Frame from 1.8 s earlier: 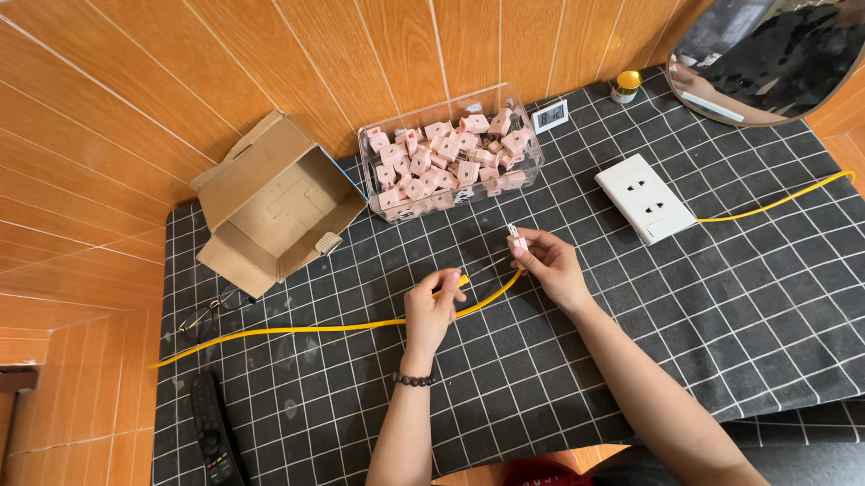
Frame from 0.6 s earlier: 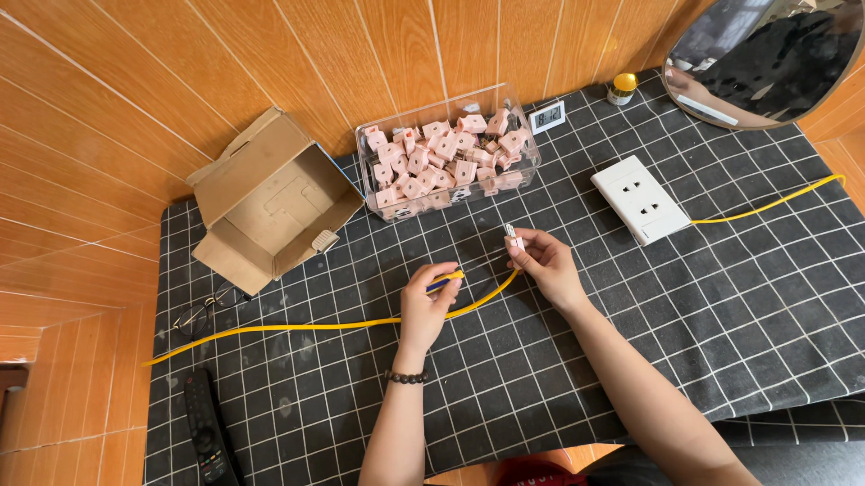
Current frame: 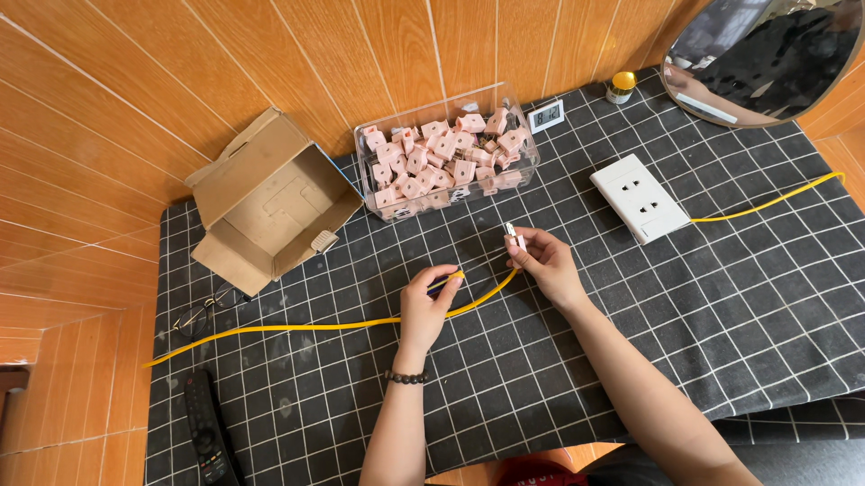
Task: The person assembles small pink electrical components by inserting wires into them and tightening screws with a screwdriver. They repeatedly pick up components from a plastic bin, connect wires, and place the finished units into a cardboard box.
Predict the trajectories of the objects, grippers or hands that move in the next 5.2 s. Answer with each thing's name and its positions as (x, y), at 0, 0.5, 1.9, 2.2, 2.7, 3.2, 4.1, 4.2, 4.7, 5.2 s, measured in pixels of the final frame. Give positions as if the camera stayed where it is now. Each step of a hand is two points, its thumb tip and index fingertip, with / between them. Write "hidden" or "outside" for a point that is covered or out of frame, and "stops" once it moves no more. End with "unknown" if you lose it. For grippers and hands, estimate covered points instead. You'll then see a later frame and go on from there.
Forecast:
yellow and blue screwdriver: (457, 274) (457, 276) (464, 278) (464, 275) (458, 279) (457, 277) (458, 282) (463, 288) (484, 306) (481, 301)
pink plug shell half: (519, 242) (520, 242) (521, 240) (520, 241) (520, 245) (523, 241) (543, 245) (545, 241) (540, 238) (560, 229)
pink plug shell half: (514, 243) (515, 244) (518, 241) (517, 241) (513, 244) (516, 242) (527, 250) (526, 251) (531, 238) (539, 218)
left hand: (458, 276)/(456, 267) (460, 277)/(457, 264) (467, 285)/(465, 268) (466, 283)/(464, 268) (445, 273)/(457, 276) (462, 281)/(458, 259) (464, 284)/(464, 271) (467, 292)/(469, 279) (482, 309)/(484, 298) (480, 304)/(480, 293)
right hand: (506, 247)/(508, 229) (505, 247)/(507, 229) (533, 236)/(511, 220) (529, 239)/(513, 221) (508, 254)/(511, 230) (512, 250)/(513, 229) (519, 243)/(520, 242) (522, 237)/(521, 240) (546, 220)/(527, 220) (548, 227)/(557, 195)

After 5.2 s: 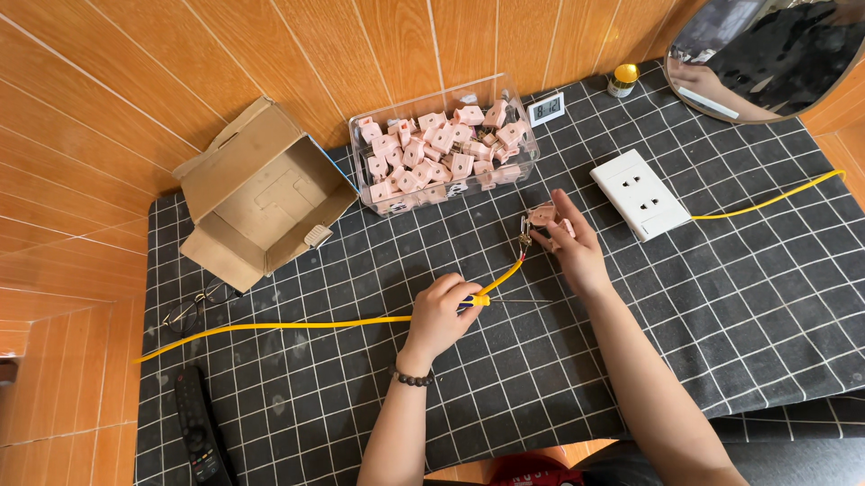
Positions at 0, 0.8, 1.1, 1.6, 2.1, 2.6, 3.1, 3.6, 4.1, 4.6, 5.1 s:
yellow and blue screwdriver: (481, 300) (481, 301) (481, 302) (464, 279) (464, 278) (463, 278) (460, 275) (466, 289) (475, 300) stops
brass plug pin: (523, 227) (524, 238) (525, 242) (517, 236) (514, 239) (514, 238) (512, 239) (513, 239) (517, 239) (510, 240) (497, 242)
brass plug pin: (528, 232) hidden hidden (525, 246) (522, 248) hidden hidden hidden (524, 246) (522, 251) (521, 256)
left hand: (480, 302)/(480, 292) (480, 302)/(480, 292) (479, 303)/(480, 292) (472, 284)/(469, 269) (470, 283)/(470, 268) (463, 282)/(469, 268) (455, 273)/(461, 267) (481, 296)/(474, 279) (475, 302)/(477, 289) (472, 301)/(474, 287) (484, 306)/(483, 285)
right hand: (549, 224)/(560, 192) (533, 233)/(529, 221) (527, 238)/(528, 231) (532, 237)/(529, 229) (526, 242)/(526, 234) (521, 244)/(524, 238) (519, 247)/(521, 239) (524, 241)/(523, 233) (529, 234)/(527, 234) (515, 243)/(513, 242) (524, 241)/(514, 241)

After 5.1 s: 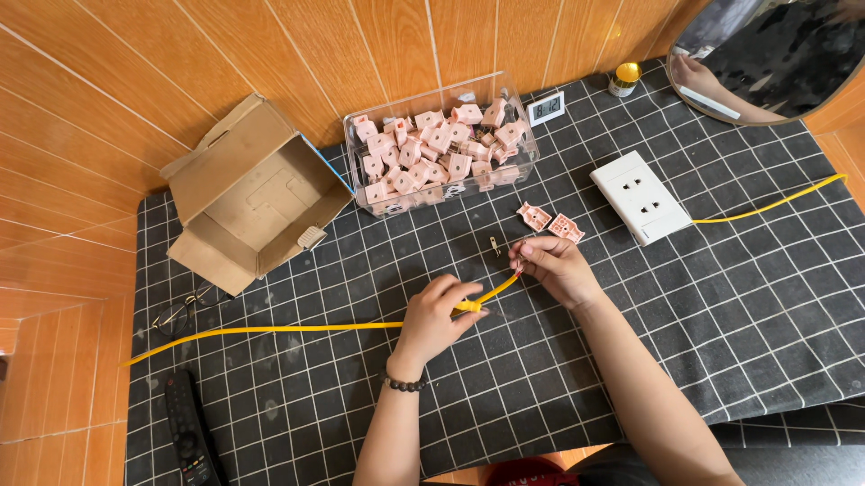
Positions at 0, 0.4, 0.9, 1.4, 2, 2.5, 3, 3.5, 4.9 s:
yellow and blue screwdriver: (472, 306) (456, 283) (454, 282) (454, 279) (452, 284) (454, 286) (470, 299) (467, 296) (399, 273)
yellow cable with stripped ends: (326, 327) (325, 329) (326, 328) (326, 329) (326, 330) (326, 330) (326, 327) (328, 321) (285, 318)
left hand: (481, 311)/(481, 289) (462, 288)/(463, 275) (456, 285)/(458, 272) (452, 281)/(459, 270) (442, 273)/(450, 280) (447, 277)/(455, 278) (474, 302)/(474, 292) (471, 300)/(470, 290) (408, 273)/(401, 267)

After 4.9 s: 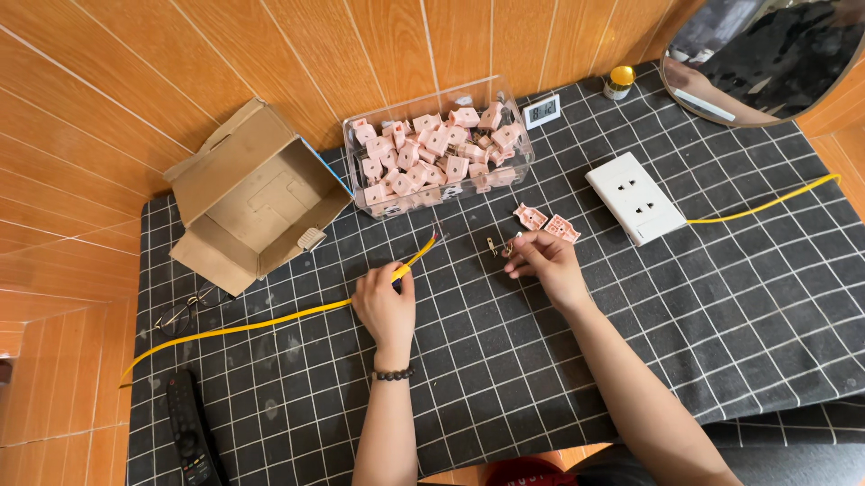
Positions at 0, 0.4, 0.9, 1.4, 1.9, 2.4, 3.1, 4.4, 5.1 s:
yellow and blue screwdriver: (399, 274) (463, 300) (467, 301) (457, 297) (439, 294) (455, 298) (460, 299) (460, 277) (463, 283)
pink plug shell half: (562, 229) (562, 229) (562, 229) (562, 231) (506, 259) (488, 288) (488, 292) (516, 248) (523, 245)
brass plug pin: (508, 250) (480, 281) (479, 282) (478, 286) (465, 281) (476, 289) (476, 289) (509, 242) (511, 238)
left hand: (408, 274)/(400, 268) (462, 288)/(475, 278) (469, 293)/(477, 285) (463, 289)/(466, 286) (455, 284)/(459, 283) (465, 290)/(472, 287) (460, 291)/(471, 287) (461, 287)/(454, 261) (462, 287)/(460, 281)
right hand: (517, 238)/(510, 243) (480, 283)/(473, 279) (481, 285)/(467, 272) (556, 232)/(572, 220) (509, 258)/(498, 255) (482, 301)/(475, 282) (478, 299)/(474, 286) (509, 250)/(512, 242) (513, 250)/(517, 238)

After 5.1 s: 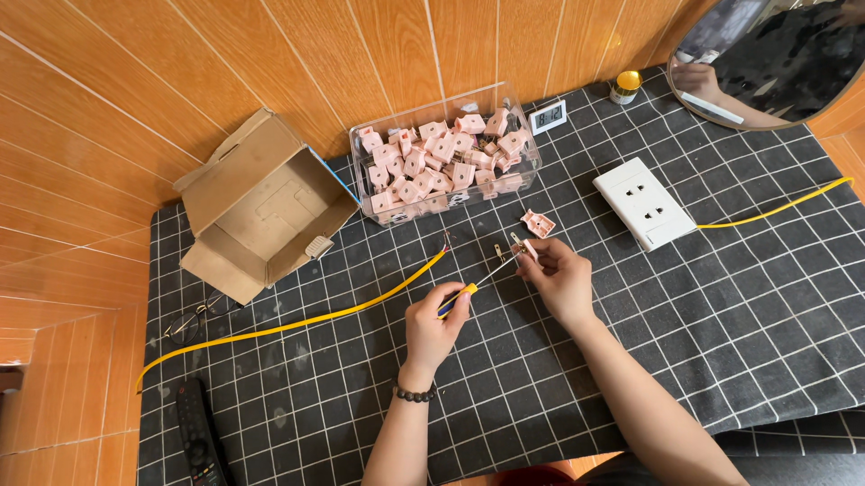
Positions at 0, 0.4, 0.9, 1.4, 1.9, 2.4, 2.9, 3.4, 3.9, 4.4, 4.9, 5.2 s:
yellow and blue screwdriver: (469, 289) (469, 286) (469, 286) (469, 285) (471, 287) (471, 287) (471, 289) (463, 286) (462, 287) (444, 283) (444, 293) (451, 295)
pink plug shell half: (528, 251) (530, 251) (527, 254) (528, 253) (527, 254) (527, 254) (525, 255) (523, 248) (509, 257) (508, 261) (507, 265) (503, 270)
brass plug pin: (499, 252) (499, 252) (499, 252) (499, 252) (499, 252) (499, 252) (499, 252) (499, 252) hidden hidden hidden (470, 280)
brass plug pin: (516, 244) (516, 244) (514, 246) (514, 245) (514, 245) (513, 247) (512, 246) (515, 239) (504, 250) (500, 254) (501, 255) (495, 260)
left hand: (469, 293)/(466, 288) (466, 291)/(467, 279) (470, 290)/(468, 280) (472, 290)/(472, 282) (469, 290)/(466, 279) (469, 291)/(469, 278) (471, 292)/(472, 283) (461, 287)/(464, 281) (460, 287)/(463, 281) (459, 282)/(449, 272) (462, 282)/(461, 280) (468, 287)/(468, 275)
right hand: (519, 256)/(523, 244) (521, 256)/(524, 244) (517, 259)/(522, 250) (519, 259)/(521, 249) (519, 259)/(522, 249) (519, 259)/(521, 248) (518, 260)/(520, 250) (521, 247)/(515, 243) (508, 256)/(501, 253) (503, 259)/(497, 257) (504, 261)/(493, 262) (500, 265)/(487, 269)

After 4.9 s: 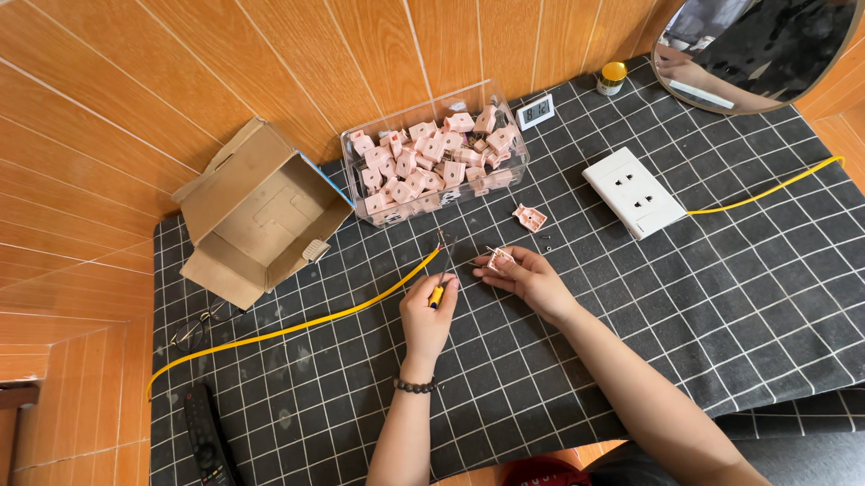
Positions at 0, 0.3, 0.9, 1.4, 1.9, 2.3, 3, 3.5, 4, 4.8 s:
yellow and blue screwdriver: (438, 292) (445, 293) (443, 293) (442, 292) (442, 295) (450, 297) (450, 297) (452, 296) (443, 276) (454, 280)
pink plug shell half: (500, 261) (495, 266) (493, 268) (493, 272) (486, 278) (483, 282) (484, 291) (487, 296) (507, 252) (513, 243)
brass plug pin: hidden (464, 278) (468, 281) (468, 280) (469, 283) (477, 288) (474, 293) (480, 292) (511, 245) (515, 237)
brass plug pin: (493, 251) (487, 256) (485, 258) (483, 264) (480, 268) (475, 274) (475, 281) (483, 284) (498, 248) (505, 240)
left hand: (456, 279)/(454, 277) (462, 284)/(461, 272) (460, 282)/(461, 279) (459, 281)/(460, 279) (459, 284)/(463, 281) (466, 289)/(468, 287) (464, 290)/(467, 288) (467, 289)/(473, 279) (449, 283)/(446, 257) (453, 285)/(454, 273)
right hand: (497, 257)/(486, 258) (492, 261)/(479, 266) (492, 263)/(480, 267) (485, 272)/(478, 272) (487, 269)/(472, 273) (480, 279)/(467, 277) (477, 296)/(464, 287) (479, 302)/(475, 306) (502, 253)/(492, 249) (508, 247)/(502, 237)

